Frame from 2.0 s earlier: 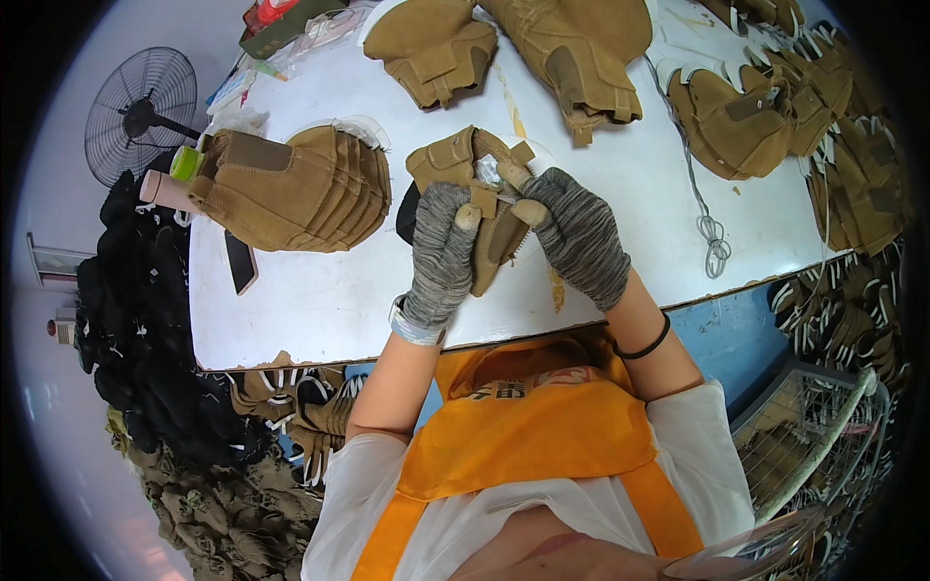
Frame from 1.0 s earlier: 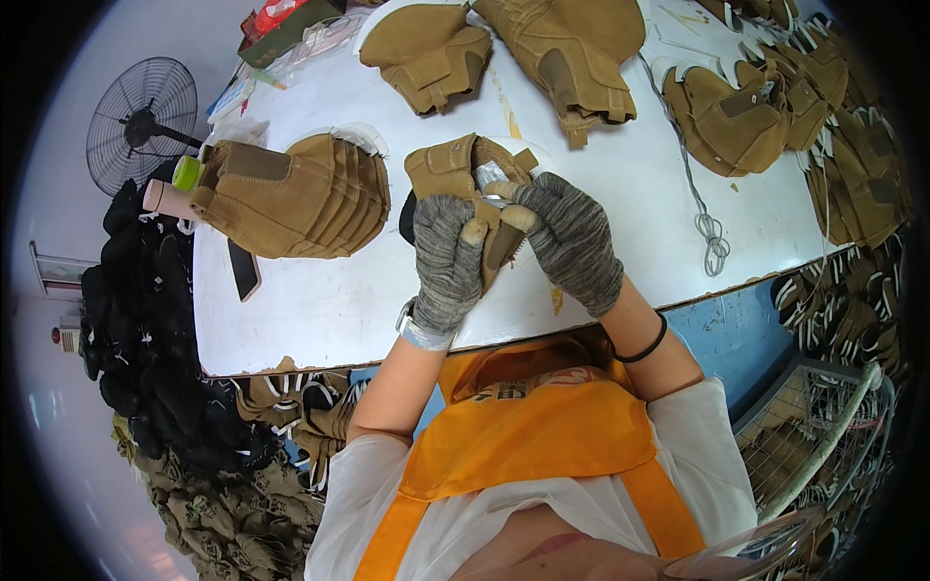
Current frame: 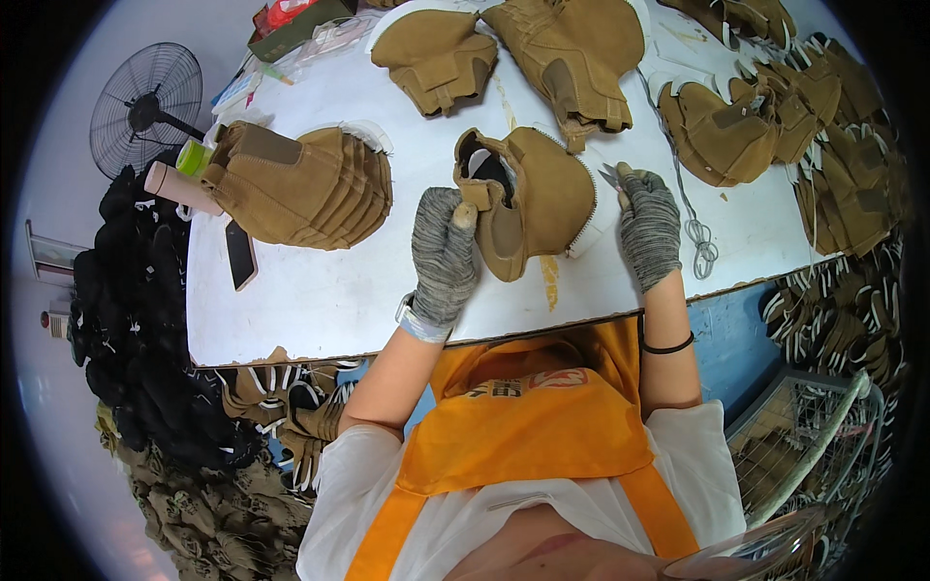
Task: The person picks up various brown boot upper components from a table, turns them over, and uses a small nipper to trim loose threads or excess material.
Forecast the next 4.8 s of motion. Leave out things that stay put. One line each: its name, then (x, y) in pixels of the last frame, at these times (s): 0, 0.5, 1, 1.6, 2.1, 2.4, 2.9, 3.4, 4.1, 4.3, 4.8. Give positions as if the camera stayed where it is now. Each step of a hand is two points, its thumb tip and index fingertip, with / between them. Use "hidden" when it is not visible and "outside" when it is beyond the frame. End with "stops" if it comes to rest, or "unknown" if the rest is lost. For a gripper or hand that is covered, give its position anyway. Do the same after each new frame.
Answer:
brown boot upper with white toe edge: (526, 196) (453, 186) (473, 241) (490, 250) (459, 199) (467, 181) (518, 185) (494, 199) (497, 234) (487, 242) (478, 238)
pink thread nipper: (616, 182) (631, 193) stops
left hand: (469, 206)/(475, 204) (455, 255)/(448, 239) (515, 261)/(476, 214) (497, 228)/(480, 213) (453, 211)/(433, 191) (447, 222)/(424, 195) (536, 296)/(467, 195) (437, 225)/(462, 189) (558, 263)/(535, 170) (561, 276)/(550, 204) (556, 282)/(560, 220)
right hand: (625, 190)/(624, 167) (586, 192)/(593, 153) (522, 222)/(496, 220) (592, 162)/(588, 149) (659, 159)/(667, 148) (581, 195)/(568, 181) (593, 193)/(579, 150) (595, 213)/(575, 158) (563, 229)/(559, 175) (568, 249)/(565, 203) (558, 263)/(553, 239)

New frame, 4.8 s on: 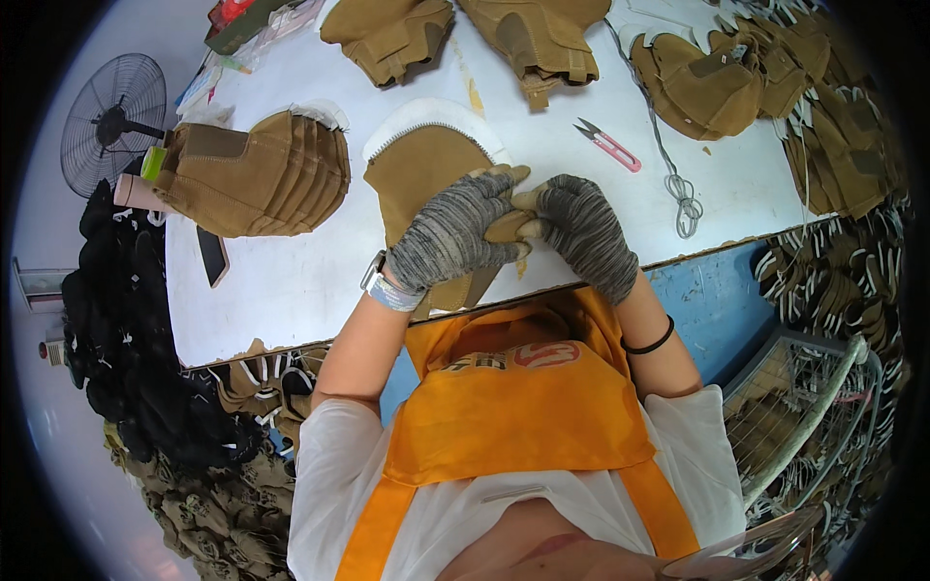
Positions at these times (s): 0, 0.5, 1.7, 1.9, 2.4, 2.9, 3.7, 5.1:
pink thread nipper: (609, 147) (609, 147) (531, 206) (534, 206) (527, 202) (532, 194) (504, 206) (505, 213)
left hand: (525, 248)/(526, 181) (518, 242)/(508, 196) (500, 230)/(492, 197) (501, 231)/(494, 200) (500, 229)/(497, 198) (493, 232)/(491, 200) (494, 238)/(495, 200) (497, 240)/(493, 204)
right hand: (526, 227)/(519, 201) (531, 217)/(530, 200) (541, 220)/(533, 183) (545, 222)/(538, 187) (543, 210)/(538, 192) (539, 202)/(522, 171) (527, 212)/(501, 184) (530, 218)/(501, 187)

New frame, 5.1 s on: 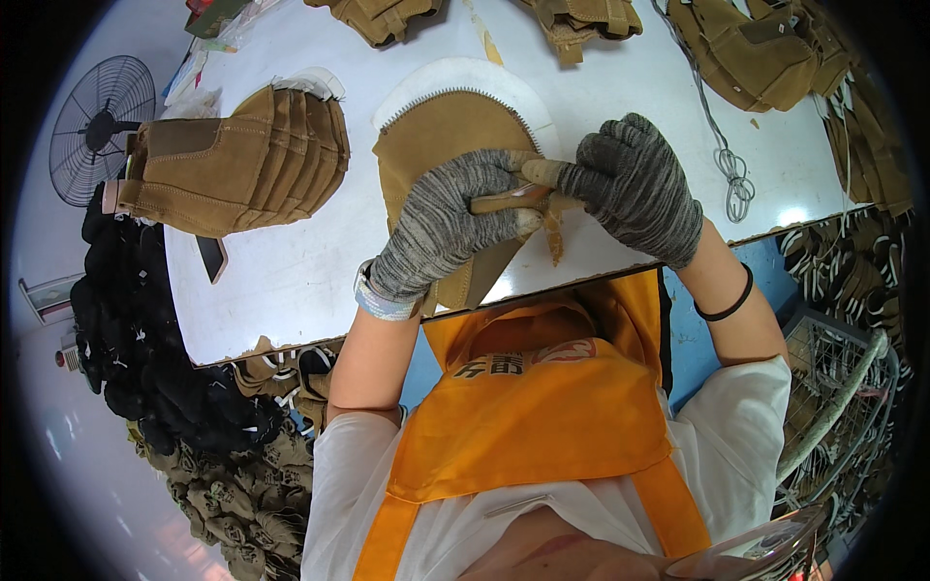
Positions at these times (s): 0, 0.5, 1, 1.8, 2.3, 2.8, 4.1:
brown boot upper with white toe edge: (461, 182) (460, 180) (461, 182) (460, 180) (461, 183) (431, 191) (170, 135)
pink thread nipper: (538, 192) (541, 197) (544, 188) (549, 175) (652, 128) (676, 143) (676, 143)
left hand: (528, 222)/(520, 179) (537, 224)/(524, 174) (542, 226)/(535, 177) (535, 224)/(526, 169) (534, 227)/(531, 169) (430, 212)/(370, 167) (156, 163)/(166, 149)
right hand: (565, 195)/(531, 160) (571, 199)/(533, 164) (569, 198)/(530, 171) (591, 178)/(557, 149) (661, 134)/(658, 110) (523, 218)/(548, 190) (235, 81)/(207, 64)

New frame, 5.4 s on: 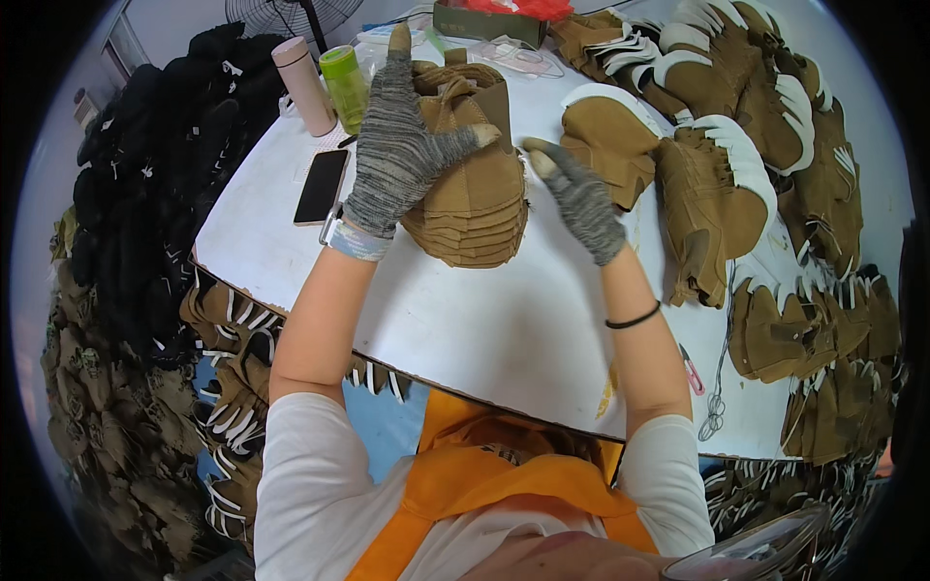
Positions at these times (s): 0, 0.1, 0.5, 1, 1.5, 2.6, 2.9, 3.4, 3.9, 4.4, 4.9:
brown boot upper with side pocket: (610, 142) (613, 141) (622, 143) (621, 246) (641, 282) (698, 320) (659, 339) (644, 344) stops
nested bunch of brown boot uppers with white edges: hidden hidden hidden (623, 215) (674, 279) (694, 268) stops
left hand: (493, 136)/(415, 35) (497, 136)/(410, 31) (484, 161)/(380, 90) (561, 292)/(539, 233) (587, 226)/(600, 226) (579, 238)/(547, 193) (645, 375)/(658, 313) (629, 367)/(637, 303) (617, 359)/(627, 337) (599, 382)/(592, 381) (603, 365)/(609, 407)
right hand: (539, 162)/(534, 133) (584, 184)/(588, 151) (623, 206)/(614, 174) (656, 313)/(659, 296) (683, 336)/(687, 320) (734, 374)/(747, 361) (671, 369)/(684, 351) (681, 343)/(664, 333) (676, 331)/(652, 321) (671, 314)/(665, 302) (637, 355)/(647, 336)

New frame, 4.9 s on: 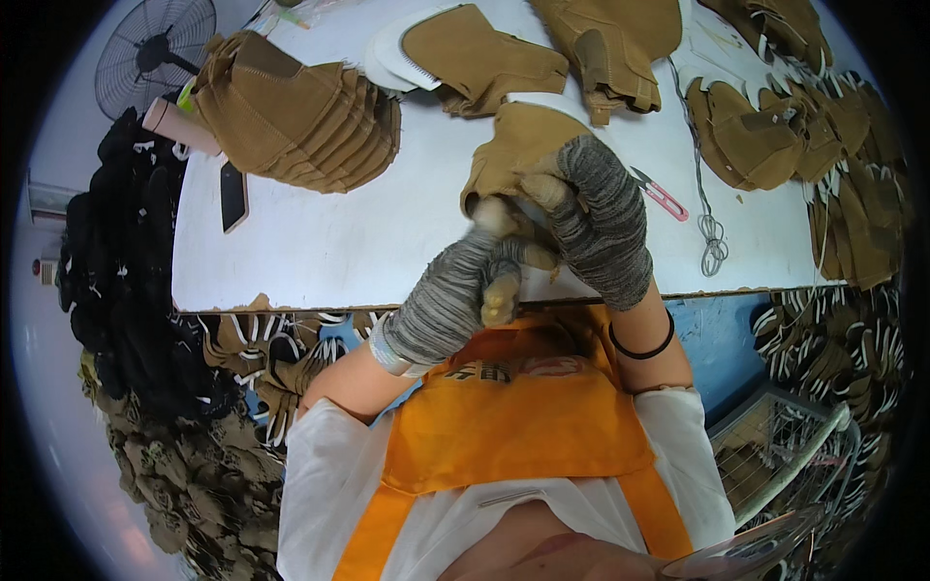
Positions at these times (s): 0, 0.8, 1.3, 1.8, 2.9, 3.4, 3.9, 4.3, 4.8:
brown boot upper with side pocket: (526, 171) (528, 170) (547, 189) (613, 172) (550, 97) (560, 127) (544, 126) (546, 131) (528, 122)
left hand: (492, 217)/(540, 265) (541, 272)/(548, 263) (560, 313)/(555, 290) (521, 248)/(526, 226) (494, 164)/(516, 95) (565, 212)/(557, 122) (588, 204)/(551, 138) (572, 204)/(530, 129) (564, 196)/(520, 118)
right hand: (538, 191)/(533, 161) (581, 137)/(574, 137) (614, 146)/(601, 130) (721, 161)/(697, 134) (695, 163)/(698, 113) (611, 185)/(627, 135) (614, 194)/(610, 176) (606, 220)/(605, 203) (701, 164)/(679, 162)

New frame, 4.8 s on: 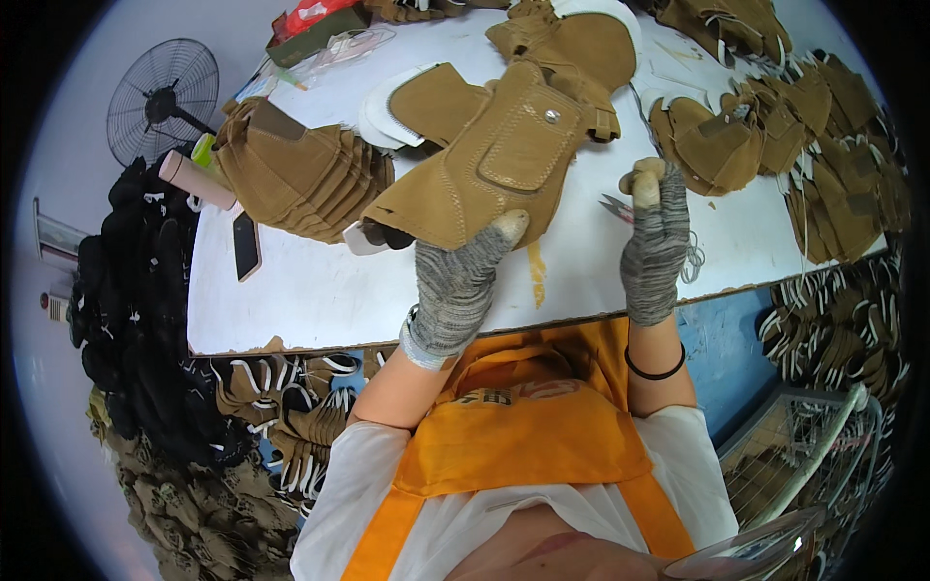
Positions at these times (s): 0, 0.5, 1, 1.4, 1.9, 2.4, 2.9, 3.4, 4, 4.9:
brown boot upper with side pocket: (487, 167) (505, 176) (502, 176) (491, 158) (460, 160) (476, 202) (372, 176) (251, 98) (225, 79) (271, 108)
left hand: (520, 223)/(483, 164) (539, 277)/(529, 214) (509, 272)/(496, 199) (398, 188)/(442, 155) (378, 190)/(417, 159) (426, 222)/(426, 185) (320, 219)/(310, 170) (227, 138)/(231, 126) (204, 146)/(197, 135) (248, 162)/(254, 160)
right hand: (646, 176)/(629, 179) (553, 297)/(563, 213) (537, 275)/(590, 164) (523, 257)/(569, 213) (518, 272)/(536, 235) (532, 213)/(541, 148) (435, 143)/(423, 103) (290, 84)/(274, 65) (285, 69)/(281, 59) (328, 108)/(331, 99)

